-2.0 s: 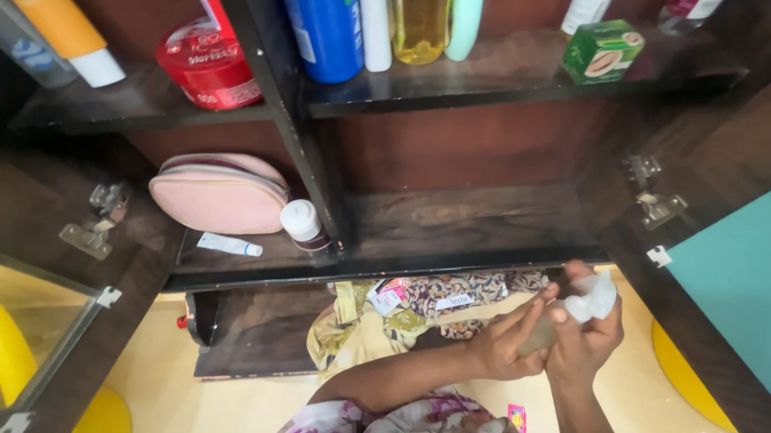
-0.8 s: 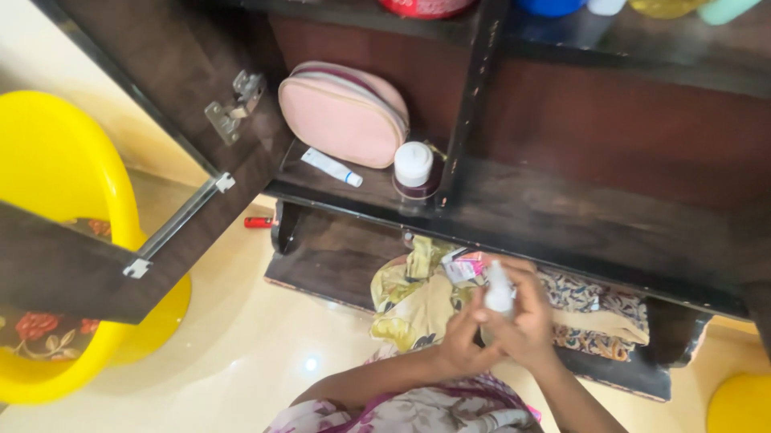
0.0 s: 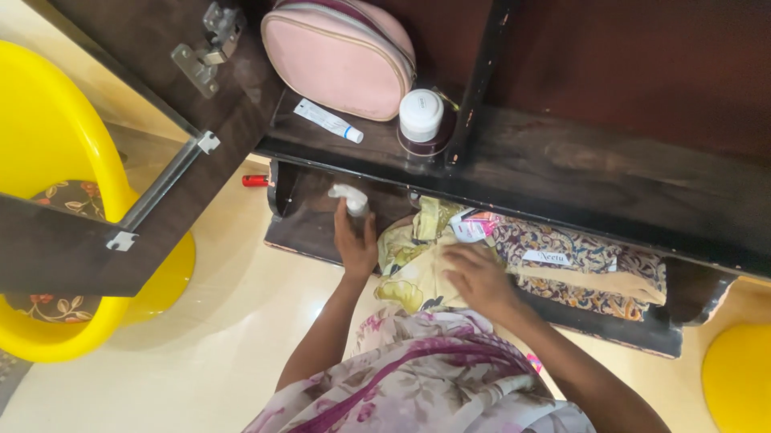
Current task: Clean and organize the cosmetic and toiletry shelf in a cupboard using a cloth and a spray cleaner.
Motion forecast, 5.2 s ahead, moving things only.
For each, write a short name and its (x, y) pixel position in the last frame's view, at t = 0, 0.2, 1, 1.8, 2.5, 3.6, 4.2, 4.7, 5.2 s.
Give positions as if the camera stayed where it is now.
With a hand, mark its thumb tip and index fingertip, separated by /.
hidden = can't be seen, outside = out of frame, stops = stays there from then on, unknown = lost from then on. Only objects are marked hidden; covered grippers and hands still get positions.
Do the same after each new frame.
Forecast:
small clear spray bottle with white nozzle: (354, 203) (353, 221) stops
pale yellow patterned cloth: (419, 267) (432, 273) (436, 262) (517, 273) (499, 217) (520, 219) (586, 241) (598, 242) (606, 239)
left hand: (370, 217)/(345, 197) (389, 232)/(345, 215) (448, 294)/(443, 251) (428, 246)/(434, 221) (504, 187)/(497, 151) (583, 195)/(554, 145) (680, 237)/(669, 183) (713, 226)/(700, 178) (729, 252)/(719, 197)
right hand: (444, 275)/(444, 257) (464, 275)/(466, 260) (487, 253)/(479, 238) (695, 295)/(704, 278) (492, 178)/(497, 142) (539, 194)/(555, 151) (642, 211)/(669, 182) (662, 210)/(694, 180) (671, 223)/(714, 197)

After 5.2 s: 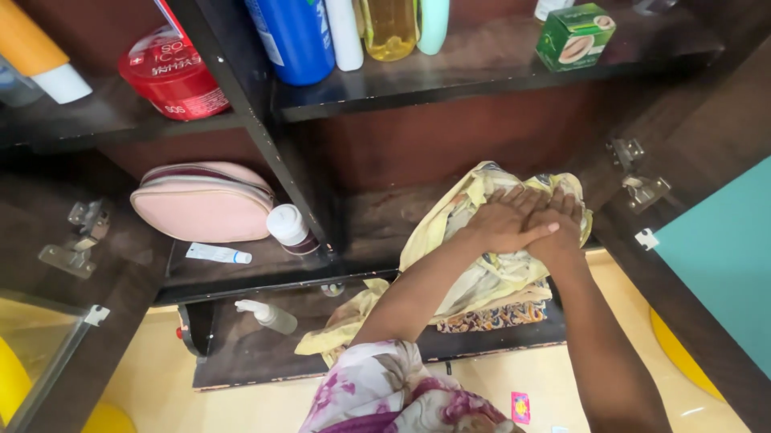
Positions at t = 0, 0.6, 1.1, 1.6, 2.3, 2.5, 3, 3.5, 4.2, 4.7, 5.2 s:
pale yellow patterned cloth: (494, 250) (500, 266) (496, 263) (449, 268) (413, 272) (407, 276) (407, 274) (409, 287) (483, 275) (469, 271) (470, 272)
left hand: (556, 231)/(539, 190) (528, 283)/(496, 227) (504, 241)/(467, 202) (434, 236)/(397, 209) (384, 256)/(349, 225) (378, 257)/(348, 227) (391, 278)/(359, 239) (397, 302)/(373, 264) (497, 294)/(491, 256) (453, 266)/(430, 228) (446, 212)/(435, 181)
right hand: (527, 220)/(544, 190) (518, 242)/(543, 217) (492, 216)/(523, 185) (431, 228)/(456, 194) (361, 243)/(355, 219) (356, 246)/(350, 223) (356, 255)/(355, 232) (383, 299)/(377, 282) (479, 262)/(486, 238) (465, 214)/(466, 206) (464, 225)/(465, 214)

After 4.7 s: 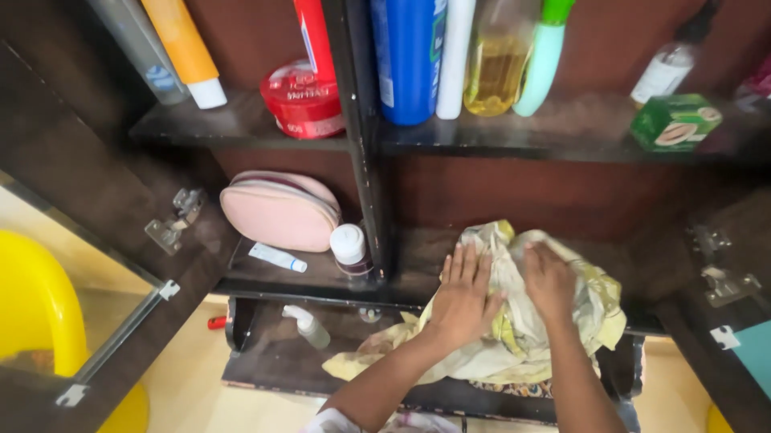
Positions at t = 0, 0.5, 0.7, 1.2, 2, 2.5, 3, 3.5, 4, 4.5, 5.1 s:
pale yellow patterned cloth: (518, 307) (518, 308) (520, 307) (410, 291) (398, 274) (406, 296) (419, 309) (450, 311) (512, 309) (542, 300) (548, 315)
left hand: (504, 296)/(486, 256) (504, 244)/(497, 213) (506, 263)/(514, 246) (435, 303)/(404, 271) (426, 308)/(395, 280) (438, 300)/(406, 268) (432, 297)/(401, 260) (459, 295)/(438, 248) (541, 290)/(506, 248) (601, 303)/(575, 248) (597, 284)/(574, 253)
right hand: (521, 250)/(522, 244) (519, 260)/(521, 252) (512, 258)/(518, 242) (395, 243)/(387, 234) (396, 223)/(379, 224) (432, 281)/(407, 254) (390, 267)/(386, 250) (435, 281)/(432, 249) (520, 266)/(547, 237) (577, 246)/(617, 233) (605, 280)/(614, 275)

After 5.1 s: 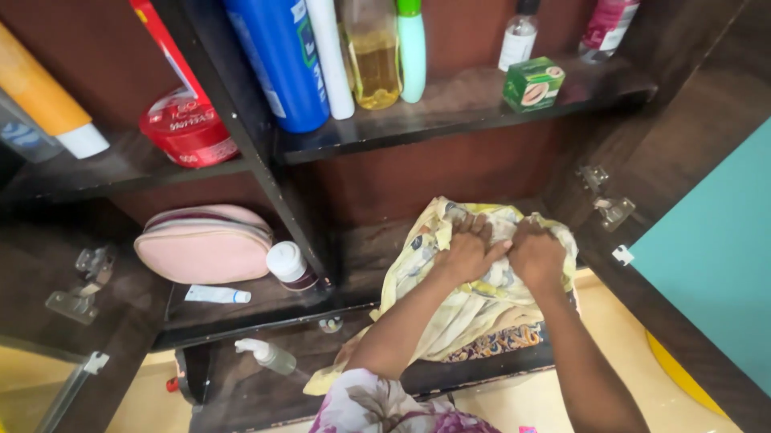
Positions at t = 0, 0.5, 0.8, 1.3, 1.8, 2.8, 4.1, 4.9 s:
pale yellow patterned cloth: (476, 283) (481, 277) (489, 277) (562, 225) (577, 236) (557, 233) (482, 297) (434, 315)
left hand: (507, 243)/(486, 222) (497, 243)/(492, 224) (491, 244)/(486, 210) (582, 187)/(590, 162) (622, 181)/(630, 153) (595, 225)/(601, 182) (491, 314)/(488, 272) (412, 295)/(386, 256)
right hand: (514, 239)/(522, 233) (503, 228)/(502, 204) (527, 210)/(548, 192) (540, 182)/(605, 152) (547, 154)/(603, 125) (517, 196)/(558, 160) (468, 269)/(479, 247) (389, 314)/(378, 285)

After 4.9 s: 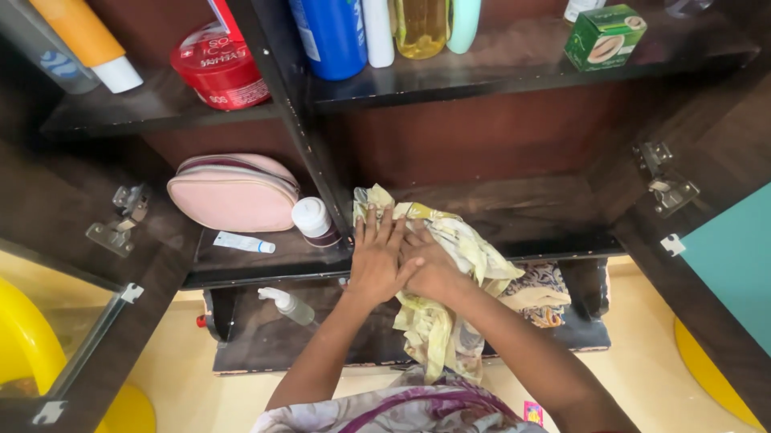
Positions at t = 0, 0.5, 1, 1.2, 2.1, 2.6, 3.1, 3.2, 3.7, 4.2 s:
pale yellow patterned cloth: (443, 277) (467, 261) (503, 265) (467, 267) (489, 260) (522, 259) (495, 265) (474, 268) (450, 278) (434, 283)
left hand: (422, 255)/(398, 214) (502, 273)/(486, 235) (523, 281)/(497, 230) (474, 268)/(447, 228) (509, 221)/(483, 189) (548, 229)/(524, 183) (496, 228)/(464, 194) (472, 228)/(439, 198) (421, 241)/(387, 212) (407, 277)/(369, 236)
right hand: (397, 273)/(387, 243) (467, 268)/(462, 242) (497, 278)/(496, 240) (457, 282)/(448, 238) (469, 233)/(476, 202) (543, 222)/(561, 204) (478, 204)/(510, 188) (454, 208)/(482, 187) (407, 228)/(417, 195) (392, 260)/(388, 237)

